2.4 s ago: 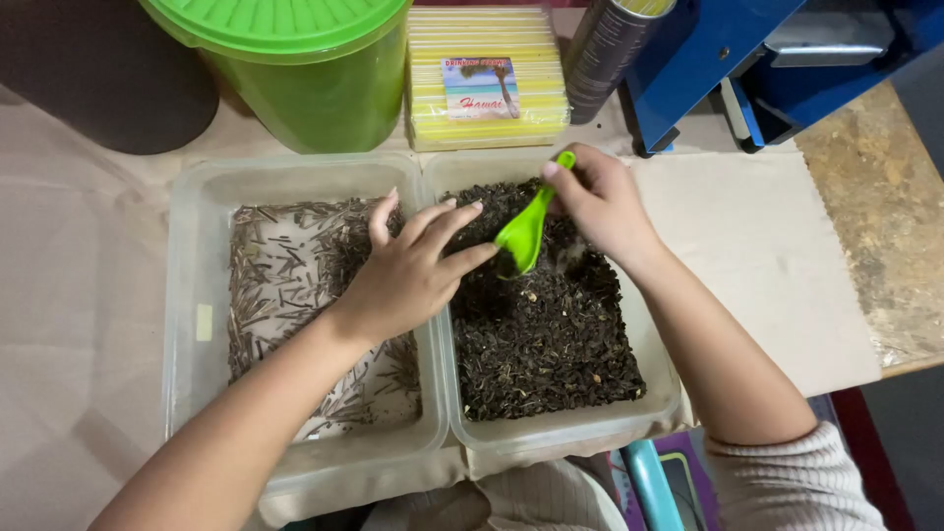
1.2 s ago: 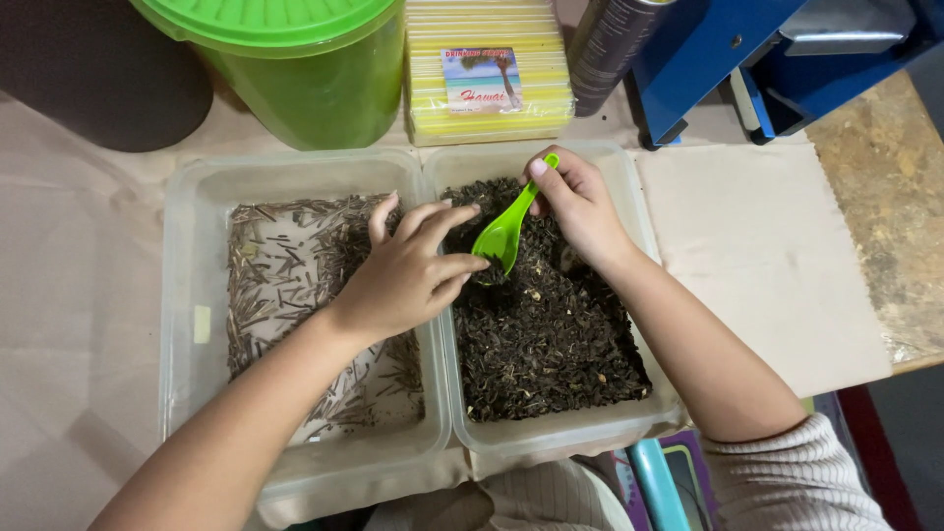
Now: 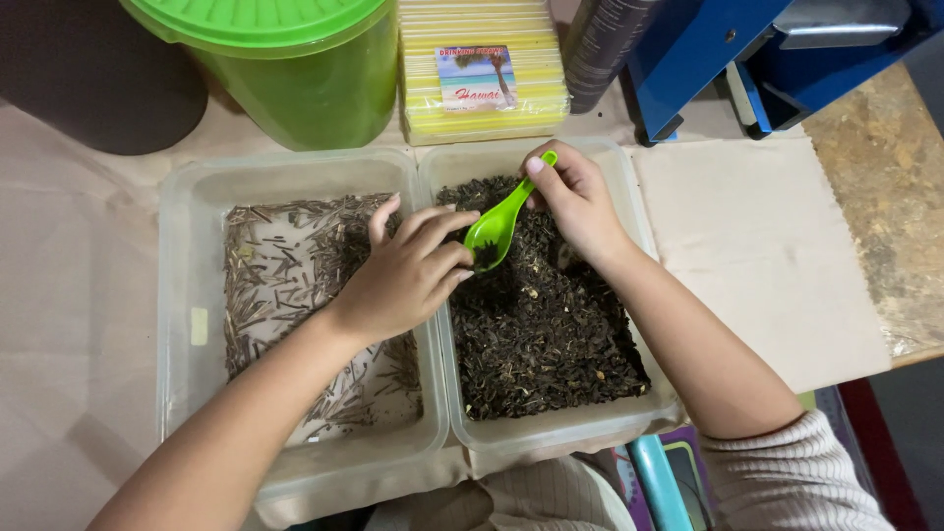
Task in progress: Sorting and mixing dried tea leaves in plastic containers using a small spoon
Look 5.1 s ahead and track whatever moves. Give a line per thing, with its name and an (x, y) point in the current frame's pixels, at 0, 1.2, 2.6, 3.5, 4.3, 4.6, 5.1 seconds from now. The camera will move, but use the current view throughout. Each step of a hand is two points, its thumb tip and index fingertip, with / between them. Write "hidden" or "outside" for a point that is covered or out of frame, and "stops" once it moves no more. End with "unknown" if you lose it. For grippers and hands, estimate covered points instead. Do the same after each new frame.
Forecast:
small green plastic spoon: (501, 220) (498, 221) (621, 315) (488, 318) (562, 231) (557, 204) (539, 192)
left hand: (467, 267)/(468, 264) (470, 277)/(467, 265) (461, 261)/(435, 248) (457, 258)/(434, 248) (454, 257)/(436, 243) (455, 258)/(436, 243) (450, 259)/(445, 223)
right hand: (531, 160)/(519, 172) (536, 160)/(523, 174) (566, 258)/(580, 261) (523, 378)/(504, 387) (590, 247)/(574, 250) (564, 193)/(562, 179) (509, 185)/(517, 179)

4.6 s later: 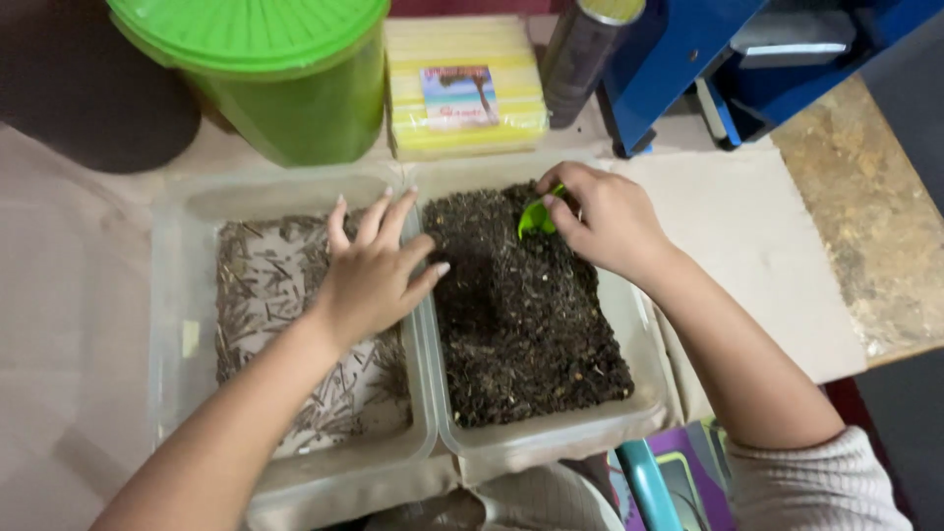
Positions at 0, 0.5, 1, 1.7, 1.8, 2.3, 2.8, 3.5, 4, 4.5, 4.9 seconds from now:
small green plastic spoon: (540, 214) (523, 203) (507, 192) (514, 198) (513, 198) (510, 194) (514, 174) (480, 231) stops
left hand: (443, 267)/(425, 253) (439, 268)/(433, 234) (438, 265)/(427, 251) (439, 265)/(426, 252) (437, 265)/(428, 249) (445, 266)/(439, 242) (440, 270)/(438, 244) (450, 275)/(434, 279) (470, 289)/(457, 281) (471, 294)/(462, 278) (469, 293)/(470, 266)
right hand: (546, 203)/(544, 190) (493, 196)/(501, 190) (505, 175)/(505, 171) (521, 164)/(516, 159) (520, 165)/(515, 159) (523, 158)/(518, 151) (524, 150)/(515, 148) (486, 216)/(482, 203) (490, 193)/(489, 183) (503, 177)/(504, 178) (502, 173)/(501, 176)

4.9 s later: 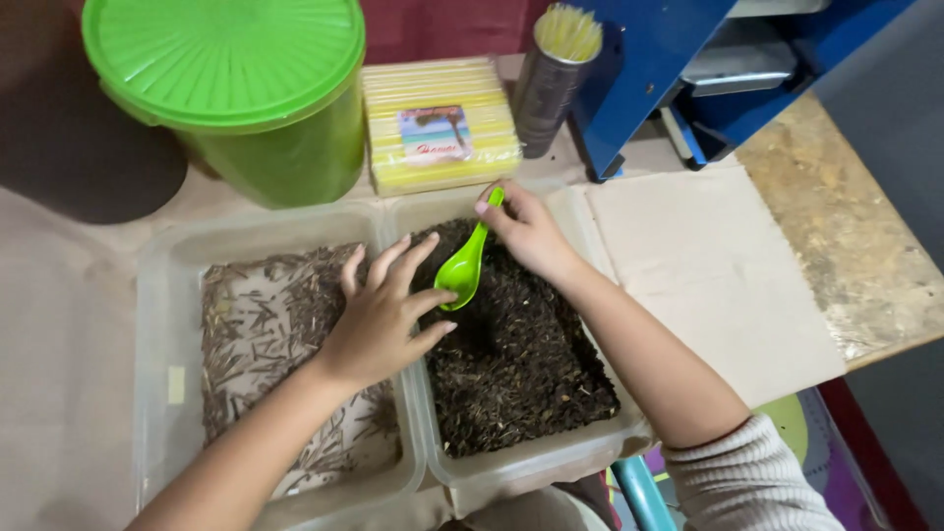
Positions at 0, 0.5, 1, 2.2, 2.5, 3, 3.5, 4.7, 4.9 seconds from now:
small green plastic spoon: (468, 258) (470, 257) (528, 196) (500, 243) (509, 226) (483, 232) (500, 225) (465, 326) (497, 336)
left hand: (451, 321)/(452, 295) (445, 305)/(442, 305) (350, 283)/(355, 263) (415, 293)/(404, 274) stops
right hand: (478, 204)/(478, 207) (480, 204)/(476, 204) (508, 204)/(507, 205) (482, 221)/(485, 220) (487, 203)/(492, 196) (466, 223)/(473, 209) (509, 215)/(509, 210) (483, 365)/(469, 369) (537, 386)/(517, 391)

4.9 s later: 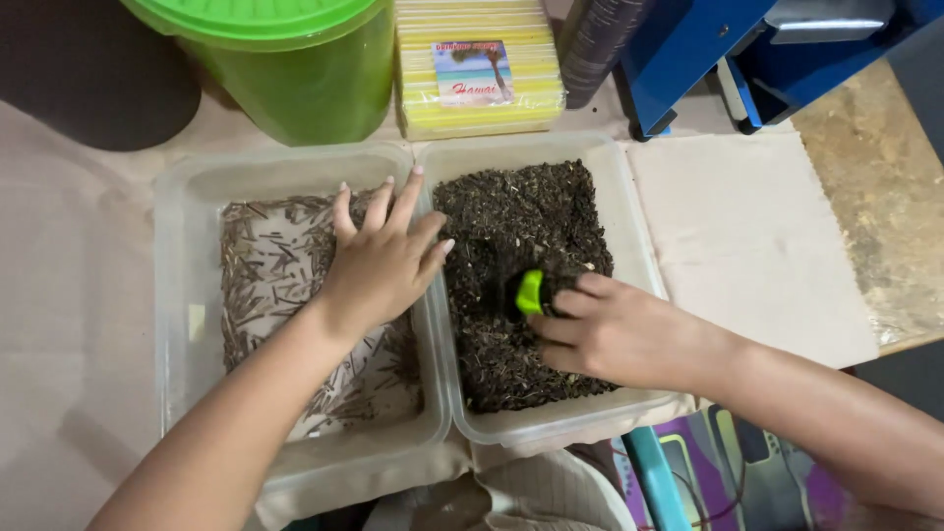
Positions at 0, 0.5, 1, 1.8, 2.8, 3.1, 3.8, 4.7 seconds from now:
small green plastic spoon: (533, 295) (462, 211) (536, 288) (557, 241) (507, 257) (484, 243) (574, 190) (536, 258)
left hand: (449, 244)/(437, 229) (438, 234)/(434, 199) (435, 232)/(429, 198) stops
right hand: (571, 350)/(550, 353) (481, 231)/(473, 225) (562, 337)/(554, 324) (596, 205)/(581, 204) (534, 235)/(523, 227) (504, 223)/(500, 218) (591, 183)/(593, 172) (545, 238)/(545, 239)

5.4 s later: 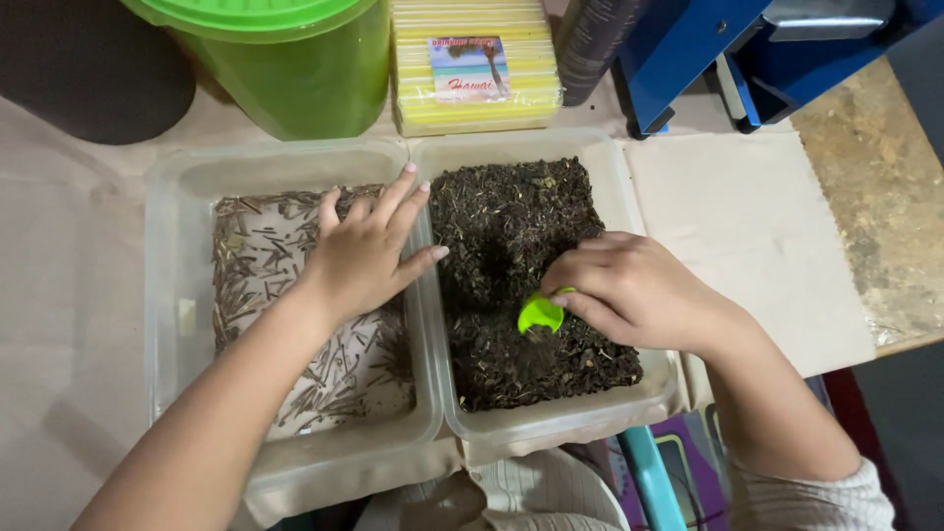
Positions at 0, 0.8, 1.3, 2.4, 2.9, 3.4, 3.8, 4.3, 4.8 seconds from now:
small green plastic spoon: (544, 310) (559, 212) (579, 227) (535, 251) (539, 243) (548, 249) (548, 256) (532, 257) (538, 260)
left hand: (444, 250)/(423, 193) (443, 246)/(421, 192) (441, 249)/(419, 192) (496, 325)/(481, 281) (502, 322)/(495, 269) (472, 283)/(501, 282) (486, 283)/(486, 287) (376, 279)/(385, 264) (455, 279)/(422, 224)
right hand: (555, 287)/(549, 299) (574, 219)/(573, 213) (599, 224)/(599, 217) (558, 235)/(561, 227) (574, 207)/(567, 204) (592, 201)/(582, 206) (592, 202)/(579, 207) (542, 291)/(536, 281) (545, 300)/(532, 268)

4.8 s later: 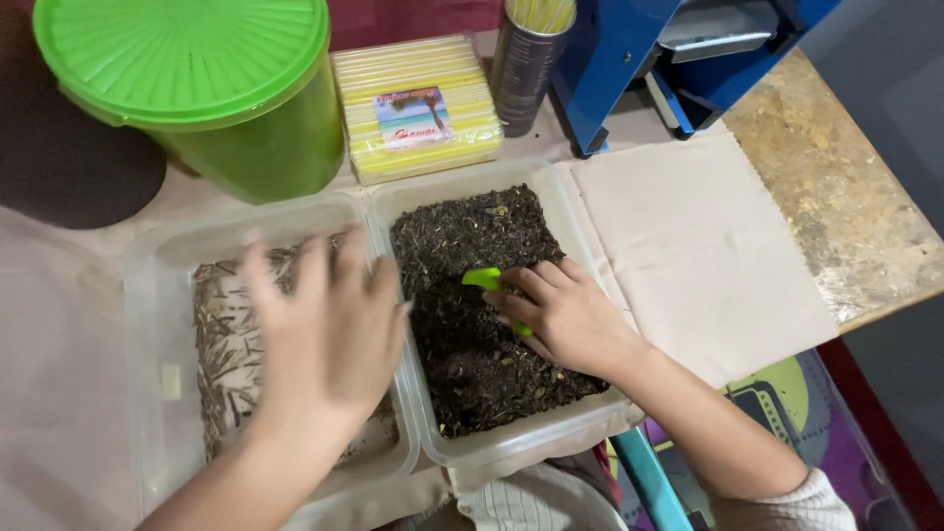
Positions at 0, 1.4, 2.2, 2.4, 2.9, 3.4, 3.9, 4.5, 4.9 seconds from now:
small green plastic spoon: (493, 285) (511, 237) (536, 218) (513, 237) (504, 250) (536, 261) (532, 311) (509, 302) (498, 390)
left hand: (411, 314)/(375, 267) (408, 298)/(396, 259) (408, 296)/(395, 262) (409, 296)/(395, 261) (409, 294)/(398, 260) (408, 296)/(395, 262) stops
right hand: (504, 321)/(488, 293) (533, 232)/(525, 227) (552, 222)/(548, 216) (530, 246)/(521, 243) (517, 273)/(507, 263) (544, 293)/(535, 277) (560, 322)/(586, 333) (500, 263)/(518, 285) (488, 345)/(493, 357)

